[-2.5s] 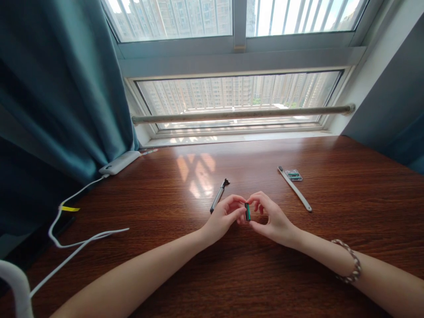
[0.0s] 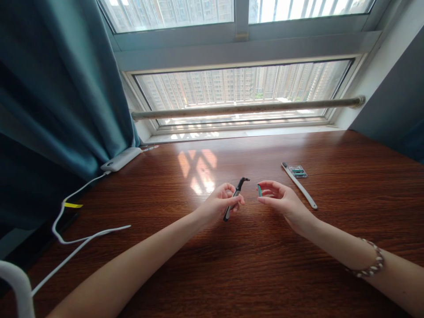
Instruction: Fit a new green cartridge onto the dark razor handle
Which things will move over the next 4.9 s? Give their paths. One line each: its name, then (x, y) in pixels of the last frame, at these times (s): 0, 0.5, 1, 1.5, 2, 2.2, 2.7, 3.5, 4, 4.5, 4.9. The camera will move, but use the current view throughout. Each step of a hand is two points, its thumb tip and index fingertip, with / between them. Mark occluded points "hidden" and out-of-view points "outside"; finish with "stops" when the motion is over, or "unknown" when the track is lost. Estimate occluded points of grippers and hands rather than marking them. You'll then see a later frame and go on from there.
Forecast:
green razor cartridge: (259, 191) (258, 193) (260, 196) (260, 199) (260, 201) (259, 201) (259, 203) (258, 204) (258, 202) (259, 204) (261, 204)
dark and grey razor handle: (234, 198) (244, 219) (248, 226) (248, 231) (248, 233) stops
left hand: (242, 196)/(237, 193) (248, 203)/(254, 218) (252, 208)/(262, 223) (256, 213)/(261, 229) (255, 212)/(265, 228) (255, 212)/(262, 228) (256, 213)/(259, 228) (255, 214)/(261, 229) (256, 214)/(259, 225) (257, 218)/(260, 228) (258, 220)/(261, 233)
right hand: (259, 199)/(259, 186) (266, 197)/(255, 189) (271, 201)/(253, 194) (272, 205)/(253, 197) (270, 207)/(252, 197) (270, 206)/(252, 199) (268, 208)/(251, 199) (267, 211)/(251, 201) (267, 206)/(252, 199) (269, 213)/(250, 200) (269, 213)/(252, 201)

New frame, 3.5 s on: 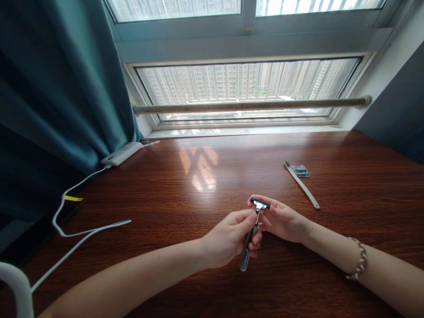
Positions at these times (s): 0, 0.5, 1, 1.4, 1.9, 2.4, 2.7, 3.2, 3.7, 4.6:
green razor cartridge: (261, 202) (262, 200) (263, 203) (264, 203) (254, 193) (245, 183) (243, 180) (252, 182) stops
dark and grey razor handle: (250, 237) (253, 234) (251, 235) (253, 235) (245, 224) (243, 212) (240, 208) (247, 209) stops
clear pack of cartridges: (301, 171) (301, 171) (301, 171) (301, 171) (301, 171) (301, 171) (300, 171) (300, 171) (321, 164) (362, 173)
left hand: (258, 212)/(264, 228) (259, 212)/(262, 224) (260, 216)/(263, 227) (262, 219)/(264, 232) (252, 208)/(255, 212) (244, 197)/(253, 204) (243, 195)/(250, 200) (250, 196)/(255, 201) stops
right hand: (271, 210)/(254, 199) (271, 205)/(255, 197) (273, 212)/(254, 198) (272, 212)/(255, 199) (274, 198)/(257, 192) (265, 200)/(262, 202) (298, 160)/(299, 162) (305, 179)/(302, 156) (327, 171)/(325, 150) (373, 176)/(372, 152)

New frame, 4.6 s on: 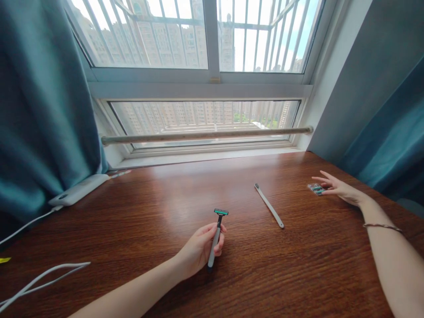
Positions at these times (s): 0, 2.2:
white toothbrush: (270, 206) (311, 192)
right hand: (322, 191)/(319, 171) (310, 195)/(319, 197)

